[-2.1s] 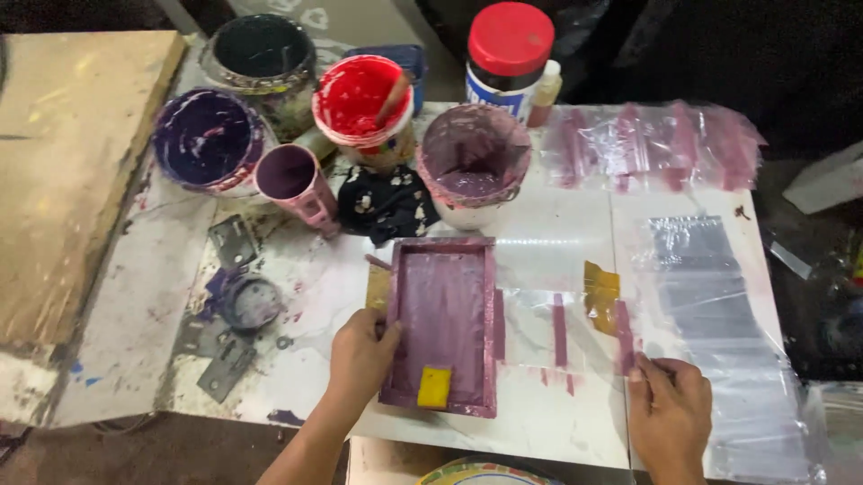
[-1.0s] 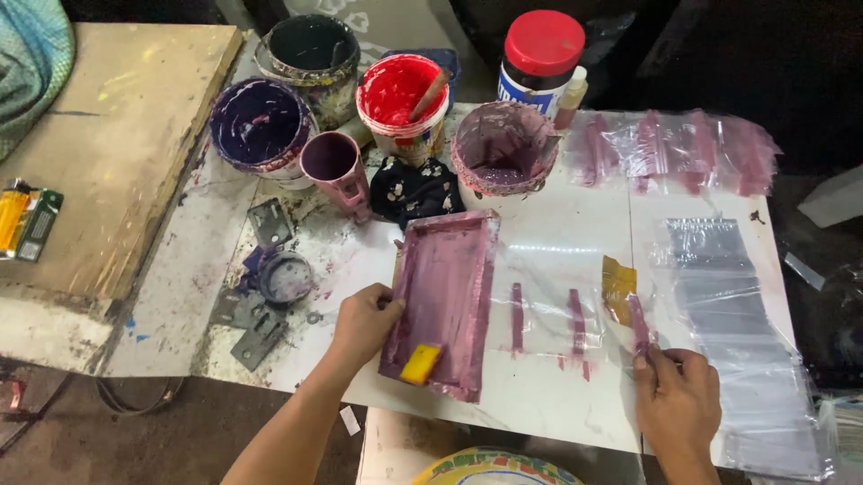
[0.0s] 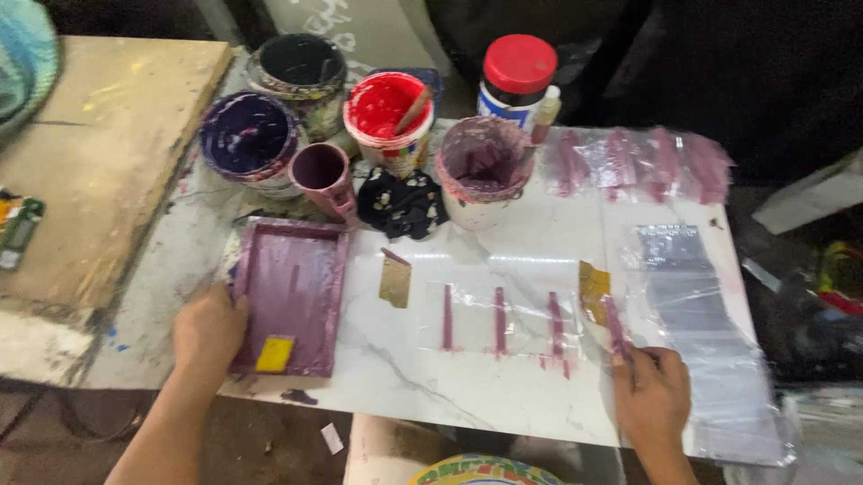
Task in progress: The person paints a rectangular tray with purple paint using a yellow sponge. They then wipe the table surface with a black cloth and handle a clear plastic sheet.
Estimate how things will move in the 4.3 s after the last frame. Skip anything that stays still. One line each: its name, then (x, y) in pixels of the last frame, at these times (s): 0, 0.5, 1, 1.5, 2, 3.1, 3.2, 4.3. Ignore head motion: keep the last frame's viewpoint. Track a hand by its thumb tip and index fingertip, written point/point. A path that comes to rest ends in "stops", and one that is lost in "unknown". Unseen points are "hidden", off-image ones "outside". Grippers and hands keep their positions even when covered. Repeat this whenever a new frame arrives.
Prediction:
clear plastic sheet with purple stripes: (527, 322) (533, 323) (536, 327) (539, 330) (530, 322) (546, 312) (556, 300) (693, 140)
left hand: (242, 300)/(225, 305) (246, 294)/(235, 299) (254, 290)/(232, 296) (414, 304)/(408, 278) (421, 292)/(422, 284) (429, 292)/(433, 293) (438, 284)/(439, 283) (591, 104)/(591, 106)
right hand: (621, 361)/(630, 343) (626, 363)/(638, 345) (627, 365)/(645, 342) (649, 367)/(645, 365) (630, 305)/(621, 296) (654, 295)/(652, 296) (669, 292)/(668, 290) (790, 133)/(788, 138)

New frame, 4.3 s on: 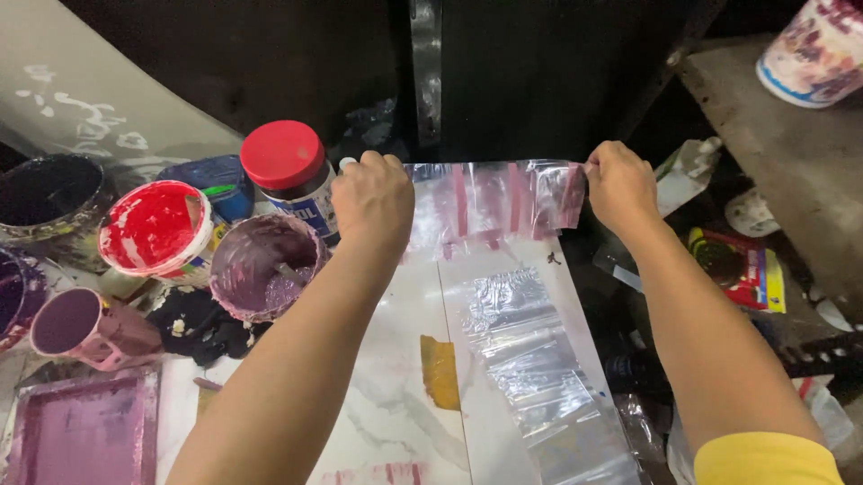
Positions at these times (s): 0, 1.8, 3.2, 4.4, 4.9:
clear plastic sheet with purple stripes: (488, 201) (322, 325) stops
black floral cloth: (202, 326) (202, 326) (276, 471) (359, 462) (333, 387)
white tub of mauve paint: (270, 273) (270, 273) (270, 273) (263, 259) (239, 279)
left hand: (379, 181)/(380, 182) outside outside (310, 332)/(295, 304) outside/(219, 478)
right hand: (592, 164)/(594, 168) outside outside outside/(386, 481) (316, 394)/(312, 372)

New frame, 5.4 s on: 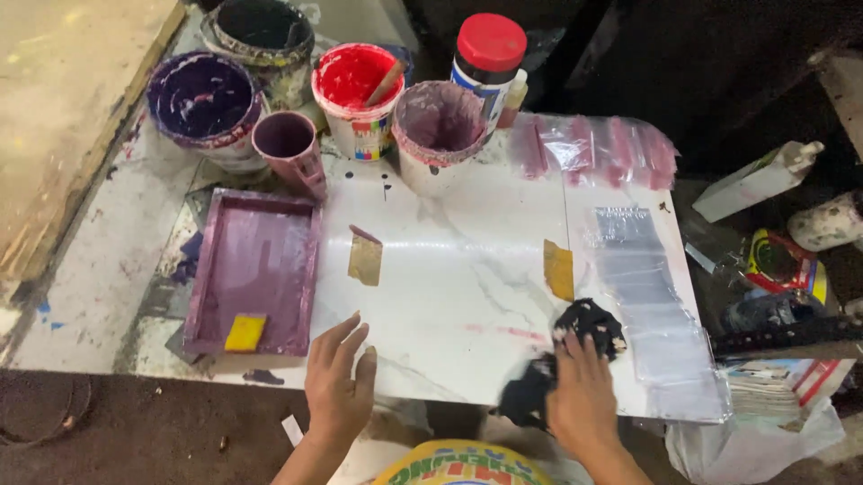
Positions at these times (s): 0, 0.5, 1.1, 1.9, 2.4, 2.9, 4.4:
black floral cloth: (562, 360) (473, 362) (458, 350) (506, 364) (541, 404) (491, 368) (444, 324)
left hand: (368, 350)/(367, 330) (358, 371)/(360, 350) (455, 377)/(439, 335) (485, 332)/(479, 306) (526, 372)/(515, 359) (474, 334)/(474, 318) (400, 341)/(374, 299)
right hand: (562, 391)/(561, 347) (445, 390)/(455, 328) (464, 325)/(467, 333) (631, 309)/(553, 260) (604, 269)/(543, 230) (623, 281)/(556, 247) (426, 365)/(429, 306)

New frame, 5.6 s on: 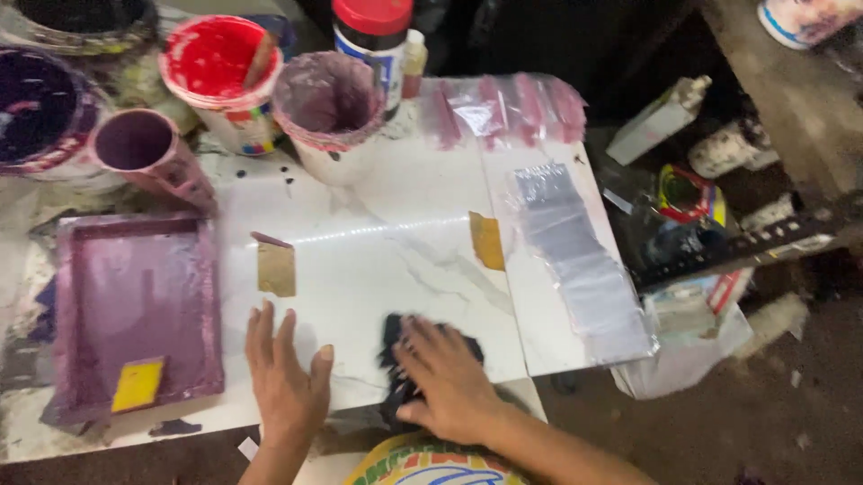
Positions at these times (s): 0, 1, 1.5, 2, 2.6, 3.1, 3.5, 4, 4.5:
black floral cloth: (425, 370) (502, 363) (411, 302) (372, 321) (439, 317) (430, 339) (398, 290) (365, 230) (402, 365)
left hand: (324, 348)/(291, 315) (307, 368)/(276, 319) (331, 359)/(301, 311) (391, 334)/(378, 290) (328, 337)/(306, 324) (433, 380)/(410, 325) (379, 324)/(357, 283) (370, 272)/(328, 240) (391, 418)/(363, 357)
right hand: (396, 413)/(397, 346) (488, 388)/(507, 340) (408, 316)/(400, 279) (380, 322)/(366, 280) (490, 298)/(493, 264) (443, 393)/(438, 334) (402, 309)/(401, 263) (369, 247)/(358, 212) (413, 416)/(407, 357)

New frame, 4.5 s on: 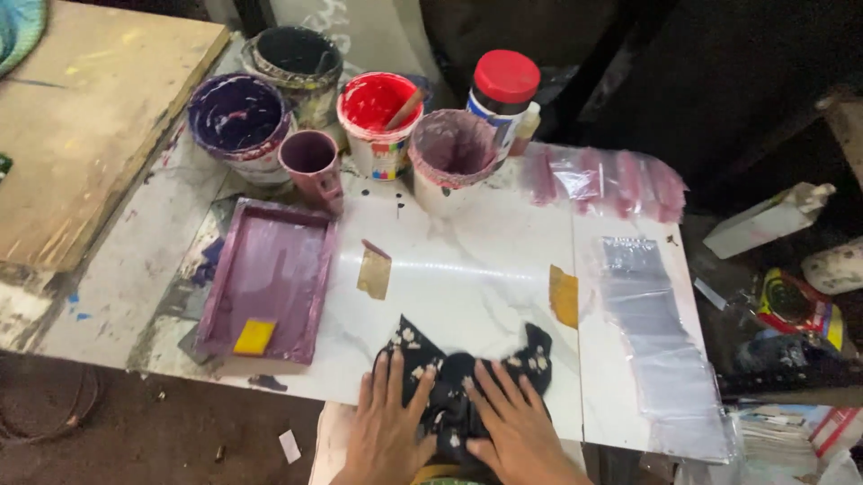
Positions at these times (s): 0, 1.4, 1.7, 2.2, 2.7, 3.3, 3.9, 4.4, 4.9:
black floral cloth: (461, 388) (481, 250) (466, 319) (489, 362) (499, 391) (416, 369) (479, 358) (481, 295) (480, 417)
left hand: (439, 437)/(432, 367) (478, 291)/(456, 258) (444, 345)/(439, 298) (448, 372)/(440, 320) (462, 418)/(469, 357) (401, 430)/(379, 364) (462, 364)/(445, 317) (464, 299)/(448, 261) (459, 458)/(463, 415)
right hand: (462, 440)/(466, 382) (488, 249)/(474, 222) (480, 329)/(448, 300) (497, 380)/(510, 342) (497, 450)/(507, 383) (416, 419)/(419, 350) (482, 393)/(493, 348) (483, 292)/(479, 256) (492, 458)/(484, 452)

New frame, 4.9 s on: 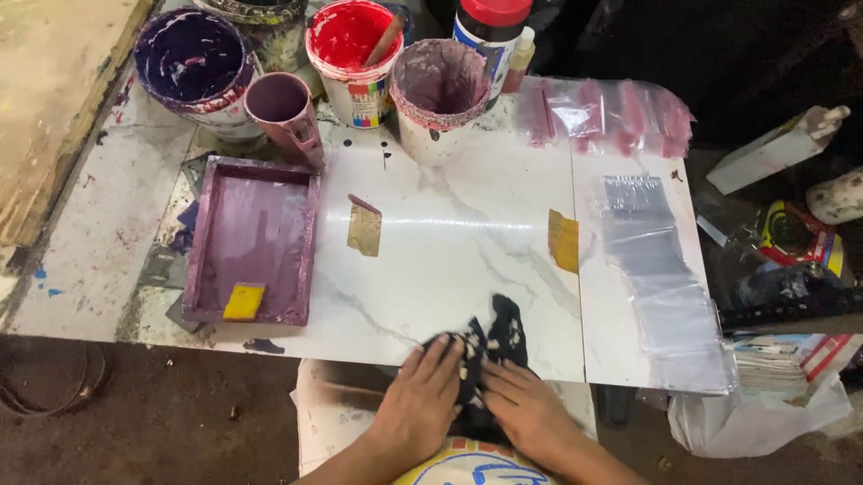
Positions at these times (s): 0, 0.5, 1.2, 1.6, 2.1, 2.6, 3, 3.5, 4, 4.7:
black floral cloth: (479, 366) (568, 344) (447, 305) (535, 340) (443, 269) (423, 317) (419, 317) (422, 318) (444, 270) (405, 290)
left hand: (459, 406)/(461, 366) (503, 365)/(499, 325) (420, 320)/(411, 280) (528, 356)/(511, 285) (449, 278)/(426, 237) (431, 344)/(409, 294) (426, 344)/(406, 296) (428, 342)/(409, 293) (422, 286)/(404, 250) (409, 333)/(380, 270)
right hand: (491, 404)/(483, 399) (612, 338)/(609, 304) (453, 332)/(424, 303) (525, 352)/(535, 325) (510, 348)/(511, 312) (441, 248)/(458, 209) (483, 420)/(476, 343) (458, 228)/(467, 196) (436, 295)/(436, 255) (395, 336)/(379, 294)

